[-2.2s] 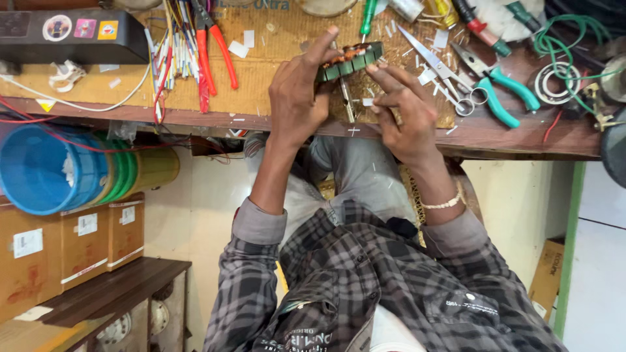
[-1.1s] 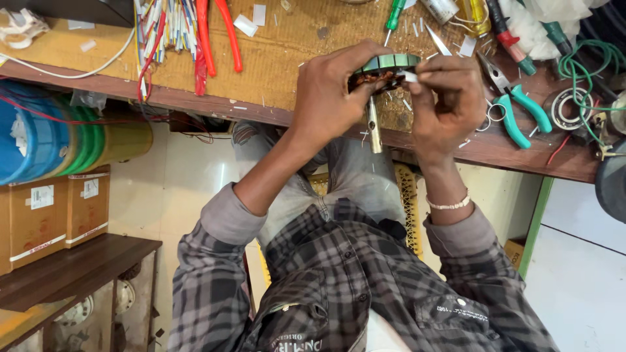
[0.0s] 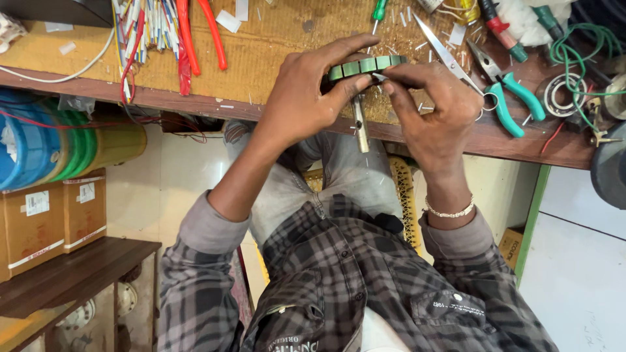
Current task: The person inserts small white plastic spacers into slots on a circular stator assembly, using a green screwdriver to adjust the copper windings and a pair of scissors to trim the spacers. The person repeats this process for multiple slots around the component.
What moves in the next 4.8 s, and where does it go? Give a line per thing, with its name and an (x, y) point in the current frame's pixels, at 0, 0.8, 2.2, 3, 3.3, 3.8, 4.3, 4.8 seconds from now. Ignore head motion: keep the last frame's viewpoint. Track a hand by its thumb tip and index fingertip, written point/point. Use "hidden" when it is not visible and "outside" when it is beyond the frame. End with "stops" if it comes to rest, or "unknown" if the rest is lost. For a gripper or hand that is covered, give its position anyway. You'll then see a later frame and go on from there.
circular stator with copper windings and shaft: (364, 70) (380, 63) (367, 73) (355, 79) (358, 73) (356, 66) stops
left hand: (371, 80)/(377, 34) (370, 82)/(370, 49) (360, 91)/(369, 51) (360, 99)/(352, 53) (362, 96)/(350, 64) (368, 95)/(350, 66) (363, 93)/(351, 64) (359, 88)/(347, 66)
right hand: (387, 81)/(393, 70) (390, 75)/(393, 68) (368, 80)/(391, 74) (360, 94)/(372, 55) (362, 92)/(376, 52) (365, 87)/(376, 57) (365, 81)/(375, 56) (378, 79)/(376, 55)

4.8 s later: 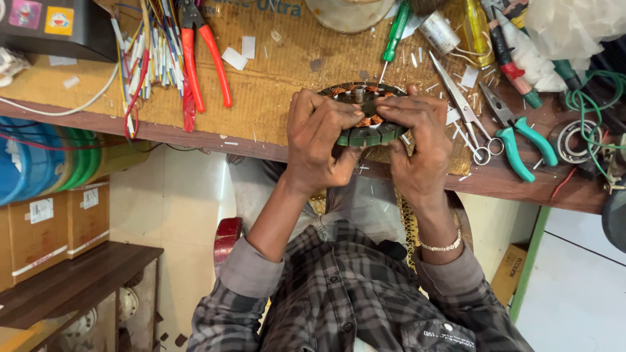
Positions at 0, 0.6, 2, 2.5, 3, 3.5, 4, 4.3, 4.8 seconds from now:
circular stator with copper windings and shaft: (364, 114) (377, 120) (371, 127) (376, 124) (374, 123) (375, 122) (373, 118) stops
green screwdriver: (394, 36) (408, 30) (446, 177) (423, 191) (423, 182) (459, 159) (446, 149) (423, 170) (512, 129)
left hand: (365, 139)/(354, 120) (367, 144)/(360, 116) (365, 146)/(363, 123) (365, 137)/(372, 118) (359, 136)/(373, 114) (367, 148)/(376, 112) (362, 140)/(382, 115) (370, 145)/(384, 115) (334, 131)/(351, 107)
right hand: (384, 128)/(384, 109) (392, 41)/(426, 29) (420, 168)/(474, 167) (404, 175)/(442, 182) (410, 175)/(442, 184) (444, 147)/(489, 143) (438, 146)/(473, 135) (415, 156)/(436, 154) (498, 127)/(589, 90)

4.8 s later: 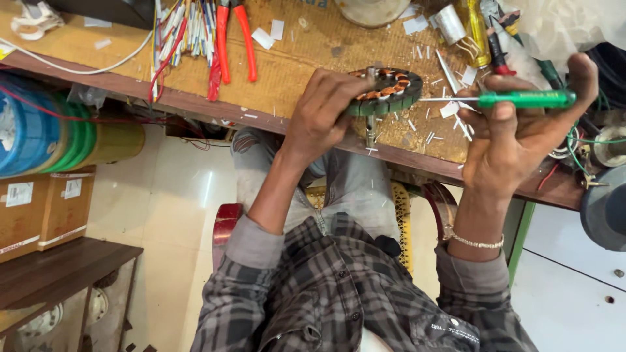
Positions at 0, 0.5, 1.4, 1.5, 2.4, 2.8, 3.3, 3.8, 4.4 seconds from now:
circular stator with copper windings and shaft: (382, 92) (397, 85) (398, 81) (399, 80) (393, 82) (392, 82) (380, 89) stops
green screwdriver: (509, 99) (486, 130) (491, 82) (487, 82) (469, 93) (448, 122) (419, 55) stops
left hand: (347, 108)/(369, 77) (360, 101)/(395, 64) (377, 93)/(401, 58) (379, 92)/(401, 55) (372, 95)/(397, 63) (374, 92)/(392, 65) (353, 99)/(379, 80) (356, 106)/(377, 67) (357, 102)/(372, 67)
right hand: (496, 98)/(569, 68) (473, 120)/(527, 117) (464, 81)/(521, 57) (460, 80)/(515, 60) (448, 88)/(498, 60) (431, 111)/(456, 103) (447, 58)/(457, 35) (392, 99)/(386, 54) (385, 101)/(376, 59)

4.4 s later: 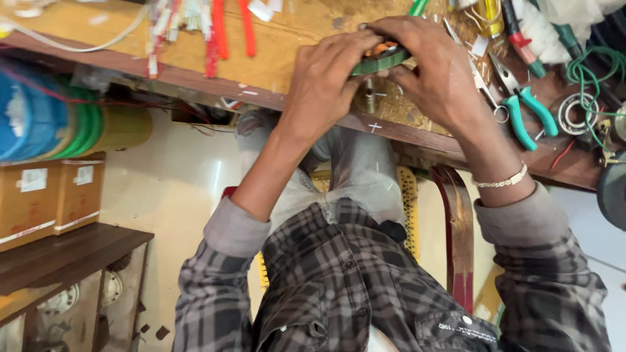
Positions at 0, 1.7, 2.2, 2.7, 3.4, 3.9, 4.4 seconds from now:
circular stator with copper windings and shaft: (379, 59) (362, 66) (362, 66) (362, 66) (392, 58) (388, 118) (388, 118)
bunch of white plastic pieces: hidden hidden hidden hidden outside (343, 86) (333, 87)
left hand: (361, 74)/(376, 32) (369, 266)/(390, 247) (349, 318)/(374, 313) (298, 119)/(304, 107) (336, 81)/(355, 46) (318, 97)/(312, 67) (330, 132)/(317, 91)
right hand: (390, 71)/(380, 24) outside unknown

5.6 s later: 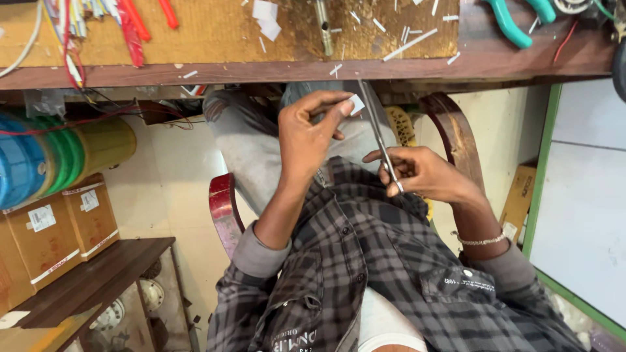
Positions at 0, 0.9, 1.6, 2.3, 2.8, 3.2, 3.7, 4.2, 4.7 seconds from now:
steel scissors: (379, 140) (379, 139) (380, 137) (378, 134) (361, 141) (363, 140) (463, 77) outside outside
small white plastic spacer: (356, 104) (357, 107) (359, 106) (338, 108) (341, 111) (342, 107) (309, 99) (320, 127) (329, 126)
left hand: (347, 105)/(349, 98) (351, 101)/(352, 100) (354, 100)/(356, 98) (334, 106)/(333, 96) (334, 105)/(336, 104) (335, 103)/(336, 99) (301, 98)/(305, 96) (311, 124)/(311, 122) (322, 124)/(321, 123)
right hand: (386, 197)/(371, 163) (388, 193)/(375, 167) (389, 192)/(378, 171) (377, 194)/(366, 162) (372, 206)/(358, 177) (372, 204)/(359, 176) (460, 134)/(463, 104) (469, 24)/outside (336, 124)/(336, 111)

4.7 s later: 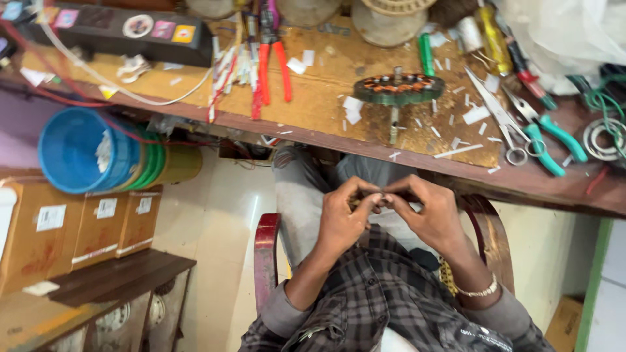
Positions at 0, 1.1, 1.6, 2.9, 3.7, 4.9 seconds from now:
small white plastic spacer: (382, 198) (389, 192) (383, 196) (375, 209) (413, 205) (402, 116)
left hand: (376, 196)/(376, 194) (387, 198)/(382, 190) (376, 204)/(372, 197) (367, 213)/(364, 206) (395, 210)/(393, 188) (394, 103)/(397, 74)
right hand: (388, 198)/(391, 188) (398, 190)/(400, 186) (388, 195)/(392, 186) (380, 209)/(382, 202) (422, 199)/(420, 193) (405, 110)/(414, 107)

